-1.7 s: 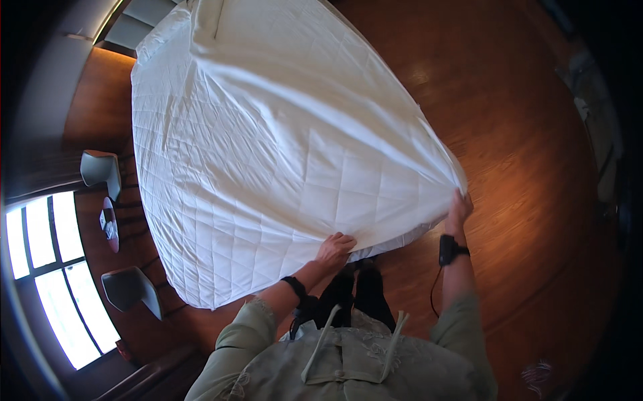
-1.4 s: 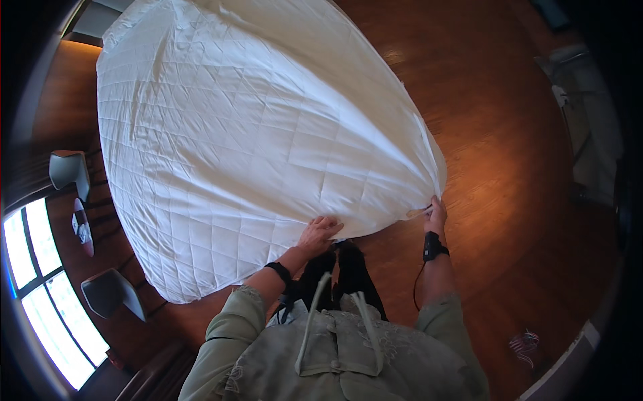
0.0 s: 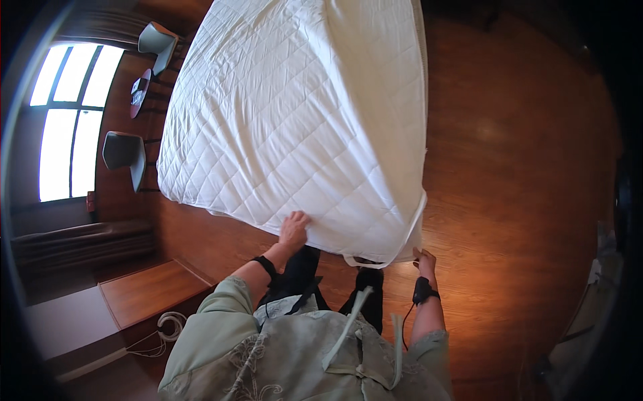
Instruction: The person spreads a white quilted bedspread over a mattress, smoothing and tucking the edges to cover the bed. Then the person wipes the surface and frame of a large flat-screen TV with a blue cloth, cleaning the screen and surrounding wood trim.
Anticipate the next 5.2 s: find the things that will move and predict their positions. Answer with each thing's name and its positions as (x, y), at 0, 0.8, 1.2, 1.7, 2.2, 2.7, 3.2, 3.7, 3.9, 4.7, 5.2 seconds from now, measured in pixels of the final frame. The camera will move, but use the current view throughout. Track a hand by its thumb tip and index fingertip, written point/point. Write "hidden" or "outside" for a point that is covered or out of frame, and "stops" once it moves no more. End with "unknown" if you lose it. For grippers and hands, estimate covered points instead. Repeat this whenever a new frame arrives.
white quilted bedspread: (286, 100) (278, 90) (271, 96) (280, 93) (294, 78) (281, 71) (280, 71) (292, 65) (294, 59) (307, 11) (304, 18)
left hand: (304, 229)/(309, 221) (373, 235)/(362, 206) (376, 237)/(365, 209) (418, 211)/(407, 190) (422, 157)/(412, 151) (416, 159)/(416, 158) (426, 170)/(424, 171) (430, 173)/(432, 177) (432, 177)/(431, 180) (410, 27)/(404, 27) (424, 38)/(424, 40)
right hand: (415, 249)/(415, 248) (417, 188)/(424, 173) (403, 149)/(409, 150) (396, 126)/(403, 133) (419, 128)/(424, 132) (390, 89)/(388, 92) (357, 32)/(357, 37) (424, 31)/(427, 34) (421, 36)/(423, 38) outside outside

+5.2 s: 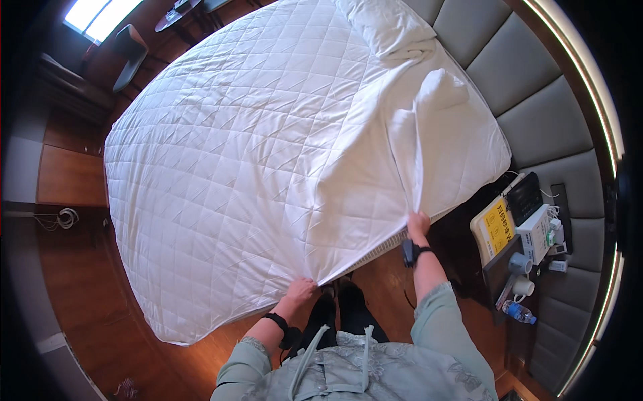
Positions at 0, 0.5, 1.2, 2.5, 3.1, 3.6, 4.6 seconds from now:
white quilted bedspread: (263, 155) (286, 128) (404, 67) (385, 91) (427, 86) (375, 95) (240, 287)
left hand: (309, 290)/(311, 288) (325, 284)/(324, 276) (420, 223)/(416, 215) (415, 245)/(413, 245) (428, 242)/(427, 238) (404, 257)/(400, 248) (352, 385)/(355, 386)
right hand: (411, 211)/(411, 217) (427, 200)/(438, 191) (461, 136)/(463, 134) (530, 173)/(527, 172) (499, 154)/(504, 146) (459, 198)/(456, 178) (341, 276)/(340, 272)

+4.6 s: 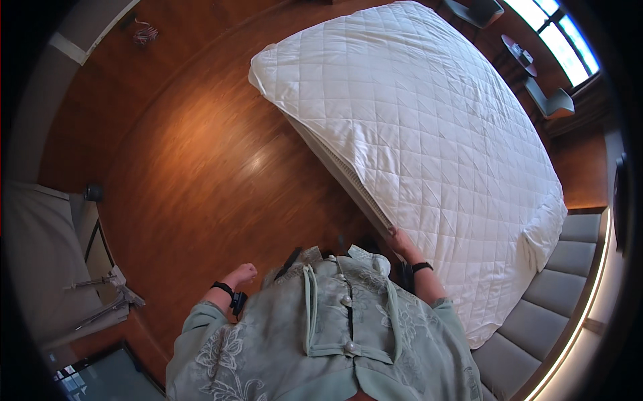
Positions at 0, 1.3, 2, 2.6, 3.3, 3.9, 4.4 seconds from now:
white quilted bedspread: (437, 160) (465, 257) stops
left hand: (257, 273)/(255, 278) (207, 184)/(208, 190) (185, 146)/(188, 152) (219, 180)/(223, 181) (199, 214)/(202, 214) (169, 253)/(171, 250) (178, 277)/(176, 274)
right hand: (388, 235)/(388, 233) (332, 148)/(334, 153) (269, 87)/(272, 86) (218, 100)/(218, 101) (167, 136)/(169, 136) (154, 170)/(154, 168) (141, 213)/(143, 212)

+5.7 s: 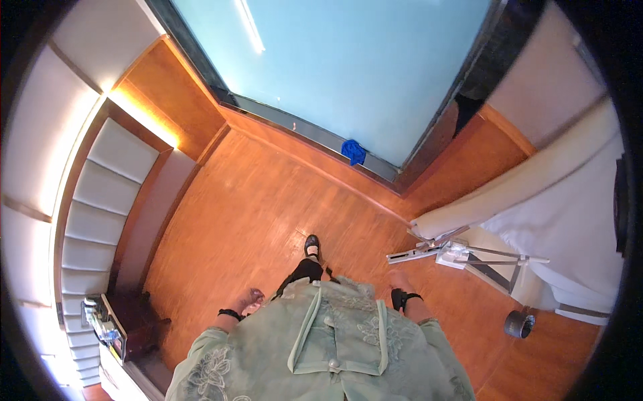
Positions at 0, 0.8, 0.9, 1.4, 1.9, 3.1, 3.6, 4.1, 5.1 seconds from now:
blue cleaning cloth: (354, 151) (358, 151) (353, 151) (359, 166) (323, 157) (425, 130) (469, 137) (503, 152) (485, 146)
left hand: (264, 295)/(265, 297) (247, 287)/(249, 291) (249, 301)/(252, 304) (271, 269)/(273, 272) (284, 172)/(287, 154) (399, 120)/(396, 114) (455, 137)/(471, 132) (469, 143)/(486, 144) (444, 146)/(466, 129)
right hand: (391, 277)/(388, 277) (359, 170)/(356, 160) (352, 161)/(349, 151) (362, 172)/(365, 167) (325, 163)/(321, 161) (461, 151)/(474, 144) (465, 154)/(475, 144) (504, 167)/(518, 167) (514, 163)/(522, 165)

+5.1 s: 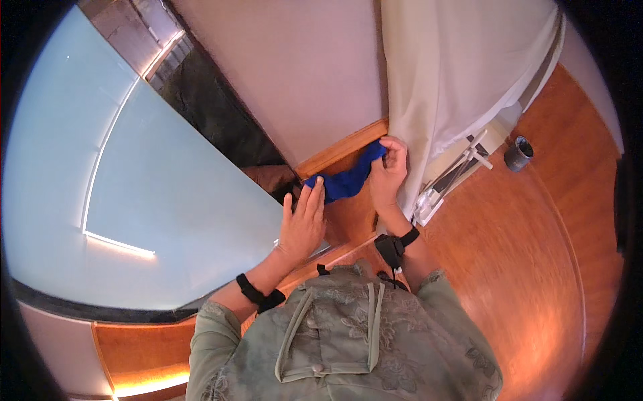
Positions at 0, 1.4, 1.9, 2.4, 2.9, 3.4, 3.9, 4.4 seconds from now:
blue cleaning cloth: (346, 181) (261, 177) (311, 204) (253, 157) (314, 209) (276, 166) (286, 181) (293, 195)
left hand: (322, 219)/(319, 188) (268, 197)/(236, 163) (305, 224)/(297, 202) (266, 173)/(222, 145) (320, 219)/(293, 202) (294, 193)/(252, 164) (289, 209)/(267, 177) (285, 218)/(295, 194)
right hand: (379, 151)/(386, 143) (276, 182)/(258, 182) (310, 231)/(299, 227) (268, 142)/(252, 145) (325, 222)/(309, 220) (291, 164)/(270, 162) (298, 193)/(291, 179) (299, 205)/(301, 190)

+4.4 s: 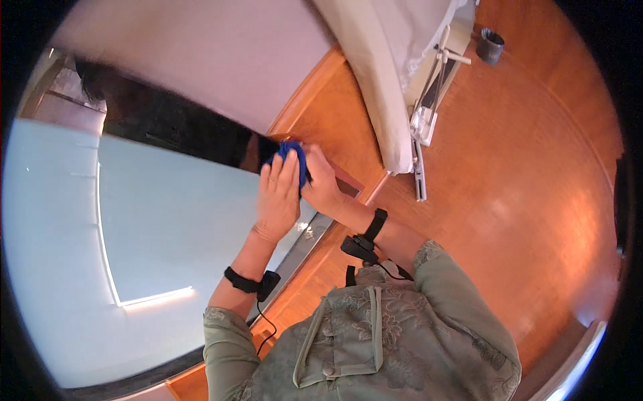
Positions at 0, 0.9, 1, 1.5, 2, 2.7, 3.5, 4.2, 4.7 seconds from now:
blue cleaning cloth: (290, 160) (342, 112) (353, 110) (344, 176) (366, 165) (373, 165) (375, 179) (333, 229) (349, 194)
left hand: (293, 187)/(292, 159) (325, 113)/(338, 85) (344, 106)/(354, 77) (343, 180)/(352, 164) (362, 154)/(366, 141) (376, 148)/(382, 141) (374, 171)/(377, 162) (333, 229)/(338, 220) (345, 199)/(352, 188)
right hand: (301, 167)/(296, 152) (312, 124)/(335, 98) (335, 113)/(363, 99) (333, 177)/(345, 175) (359, 160)/(365, 156) (364, 157)/(369, 152) (372, 176)/(376, 168) (327, 230)/(329, 229) (345, 204)/(340, 198)

